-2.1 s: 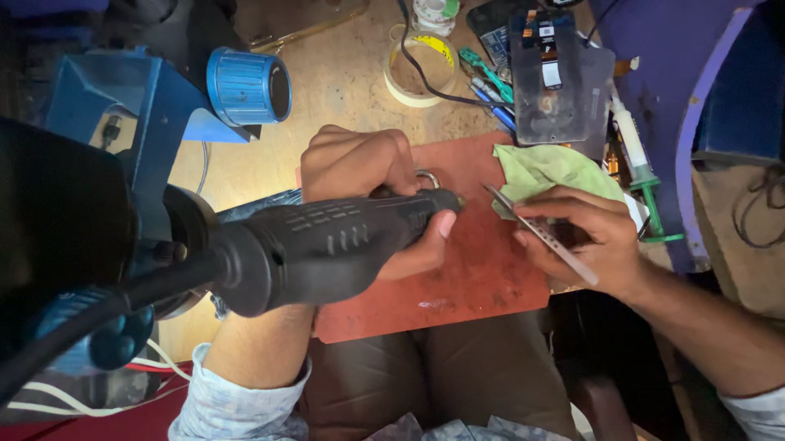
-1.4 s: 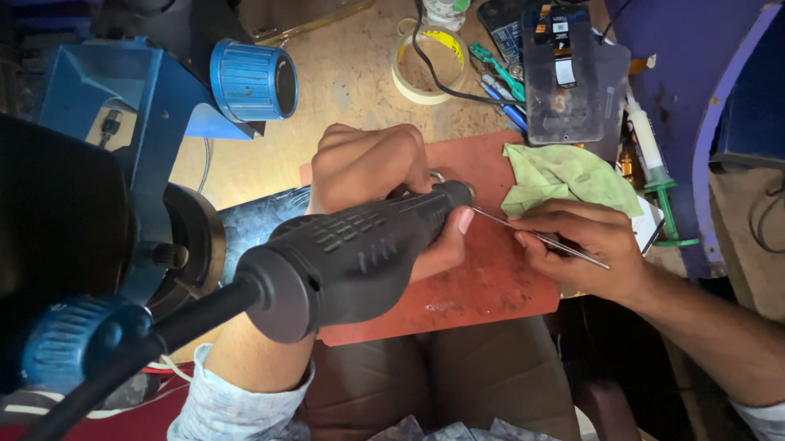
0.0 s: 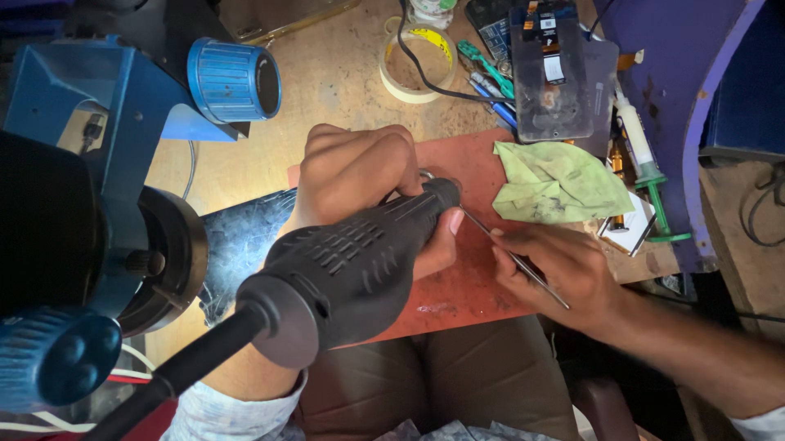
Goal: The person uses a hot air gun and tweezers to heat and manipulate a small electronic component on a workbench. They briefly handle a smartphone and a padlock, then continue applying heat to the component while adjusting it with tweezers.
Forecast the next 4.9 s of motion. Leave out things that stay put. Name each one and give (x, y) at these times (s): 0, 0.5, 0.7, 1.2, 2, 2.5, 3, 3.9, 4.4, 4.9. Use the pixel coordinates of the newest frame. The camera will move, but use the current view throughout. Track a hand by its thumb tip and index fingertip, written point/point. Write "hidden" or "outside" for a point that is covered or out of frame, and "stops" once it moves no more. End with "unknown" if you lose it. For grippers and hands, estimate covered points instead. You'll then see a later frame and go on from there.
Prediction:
black hot air gun: (352, 263) (358, 268) (362, 270) (367, 275) (370, 282) (367, 284) (363, 283) (365, 272) (368, 276) (369, 268)
metal tweezers: (516, 258) (514, 263) (515, 267) (516, 272) (514, 277) (512, 278) (508, 278) (526, 279) (512, 276) (507, 273)
left hand: (453, 219)/(405, 198) (458, 220)/(409, 201) (457, 223)/(411, 202) (464, 223)/(415, 200) (467, 230)/(419, 209) (468, 229)/(419, 206) (466, 228)/(417, 206) (471, 220)/(425, 199) stops
right hand: (499, 257)/(505, 239) (493, 257)/(500, 237) (494, 259)/(501, 241) (494, 261)/(505, 247) (491, 264)/(501, 250) (493, 264)/(501, 251) (489, 266)/(500, 257) (509, 258)/(524, 252) (494, 258)/(511, 257) (490, 258)/(505, 255)

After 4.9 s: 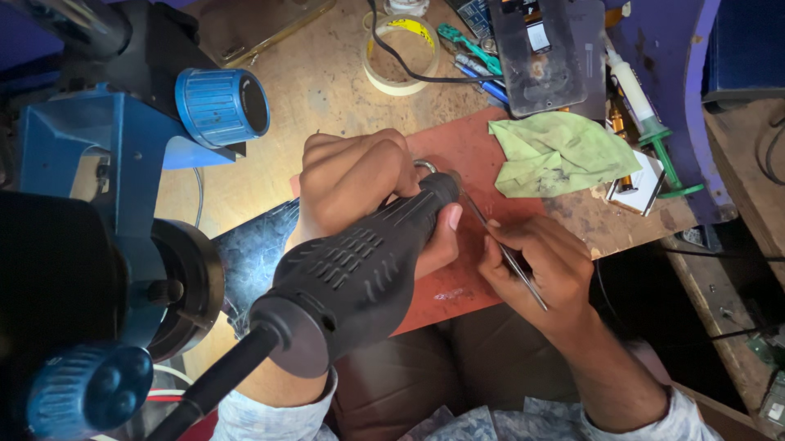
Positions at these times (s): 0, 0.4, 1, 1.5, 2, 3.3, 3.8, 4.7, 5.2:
metal tweezers: (507, 251) (510, 255) (498, 262) (493, 259) (493, 262) (500, 260) (502, 263) (517, 258) (515, 255)

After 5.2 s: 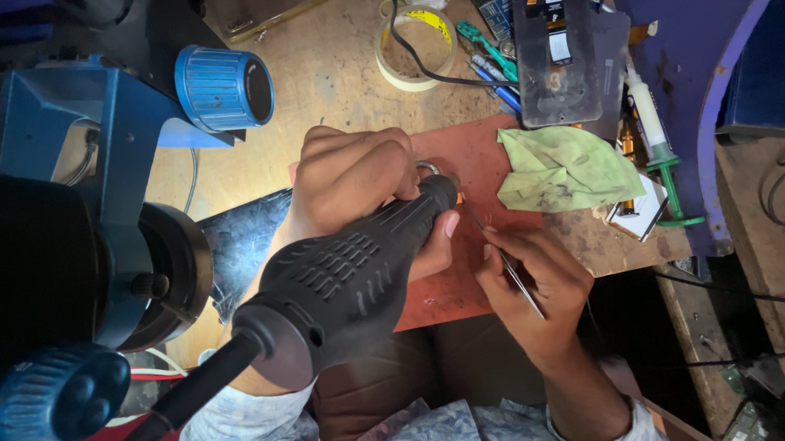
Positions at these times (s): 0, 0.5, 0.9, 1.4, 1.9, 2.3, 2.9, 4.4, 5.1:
black hot air gun: (346, 274) (346, 275) (351, 276) (350, 276) (350, 278) (340, 286) (360, 428) outside outside
metal tweezers: (508, 265) (500, 264) (497, 266) (496, 267) (502, 270) (506, 275) (576, 353) outside (499, 167)
old metal padlock: (432, 168) (432, 168) (432, 168) (432, 168) (432, 168) (432, 168) (432, 168) hidden (429, 270)
left hand: (446, 222)/(398, 199) (446, 223)/(398, 200) (450, 226)/(402, 203) (452, 225)/(404, 202) (449, 224)/(401, 201) (447, 224)/(391, 205) (431, 384)/(330, 431) outside outside
right hand: (488, 249)/(494, 228) (485, 247)/(494, 232) (483, 245)/(492, 231) (485, 245)/(492, 237) (491, 248)/(500, 241) (495, 249)/(507, 240) (529, 346)/(558, 330) outside (416, 212)/(462, 186)

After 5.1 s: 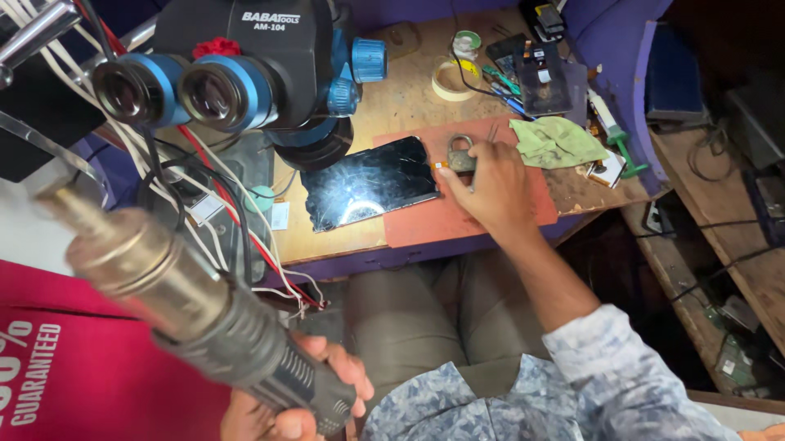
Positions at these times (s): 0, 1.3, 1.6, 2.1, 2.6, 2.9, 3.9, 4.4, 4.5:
black hot air gun: (215, 325) (164, 388) (175, 382) (160, 398) (152, 411) (165, 399) (282, 363) (290, 337) (297, 338)
metal tweezers: (492, 137) (596, 41) (576, 140) (462, 254) (380, 145) (499, 154) (486, 133) (430, 122) (401, 115)
old metal padlock: (461, 156) (540, 126) stops
cracked black phone screen: (369, 184) (369, 184) (369, 184) (369, 184) (339, 158) (364, 134) stops
phone display with metal back and flex cable: (542, 80) (547, 39) (496, 140) (440, 232) (387, 130) (439, 144) stops
left hand: (293, 422)/(314, 340) (287, 372)/(318, 406) (296, 368)/(325, 403) (278, 379)/(304, 400) (287, 390)/(320, 423) (289, 384)/(317, 412) (334, 373)/(352, 407) (331, 415)/(336, 349) (336, 416)/(339, 346)
right hand: (447, 170)/(473, 151) (579, 46)/(586, 39) (548, 125)/(555, 133) (473, 277)/(477, 272) (405, 175)/(399, 166) (481, 153)/(482, 145) (453, 140)/(471, 121) (392, 184)/(417, 133) (389, 185)/(401, 137)

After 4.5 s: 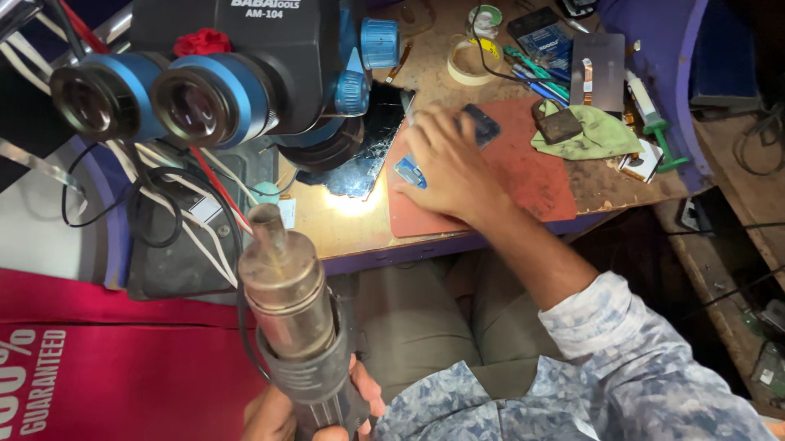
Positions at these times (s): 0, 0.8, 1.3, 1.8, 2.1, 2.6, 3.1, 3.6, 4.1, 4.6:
black hot air gun: (303, 349) (293, 348) (308, 353) (315, 356) (332, 347) (386, 297) (416, 257) (454, 240) (457, 223) (486, 234)
metal tweezers: (410, 115) (433, 150) (480, 133) (428, 141) (415, 124) (414, 134) (506, 117) (696, 110) (635, 216) (575, 208)
phone display with metal back and flex cable: (444, 147) (470, 145) (461, 153) (400, 173) (383, 168) (380, 167) (399, 163) stops
left hand: (344, 434)/(347, 357) (338, 434)/(341, 357) (353, 431)/(354, 359) (360, 432)/(363, 367) (361, 426)/(361, 372) (387, 376)/(384, 344) (416, 329)/(415, 306) (452, 304)/(443, 280) (455, 286)/(425, 252) (477, 276)/(421, 227)
right hand: (397, 188)/(410, 139) (449, 186)/(453, 180) (452, 191)/(477, 166) (429, 199)/(424, 158) (409, 182)/(409, 154) (414, 183)/(412, 165) (467, 163)/(473, 143) (619, 142)/(625, 131) (518, 251)/(530, 228) (496, 248)/(479, 215)

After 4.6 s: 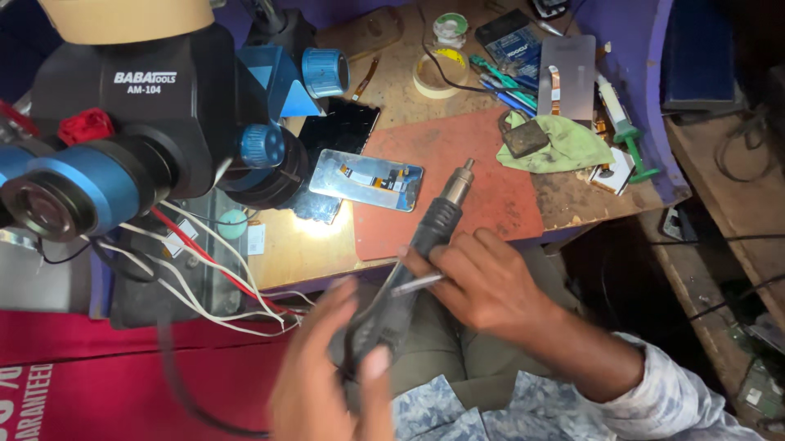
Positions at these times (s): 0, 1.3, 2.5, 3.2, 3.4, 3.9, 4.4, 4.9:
black hot air gun: (411, 269) (286, 308) (295, 299) (293, 310) (291, 311) (279, 315) (267, 312) (273, 310)
metal tweezers: (420, 283) (508, 104) (525, 133) stops
old metal padlock: (522, 136) (522, 136) (522, 136) (514, 137) (516, 136) (481, 129) (475, 117) (475, 117)
phone display with metal back and flex cable: (365, 180) (365, 180) (364, 178) (360, 171) (360, 171) (360, 171) (350, 172) (358, 171)
left hand: (389, 319)/(338, 268) (386, 271)/(314, 254) (351, 280)/(274, 273) (344, 288)/(263, 285) (342, 293)/(261, 290) (333, 296)/(248, 292) (324, 292)/(237, 291) (319, 295)/(237, 296)
right hand: (433, 278)/(407, 248) (534, 155)/(517, 135) (411, 185)/(388, 169) (544, 163)/(507, 130) (535, 159)/(502, 129) (486, 152)/(474, 126) (386, 191)/(389, 175) (448, 197)/(428, 136)

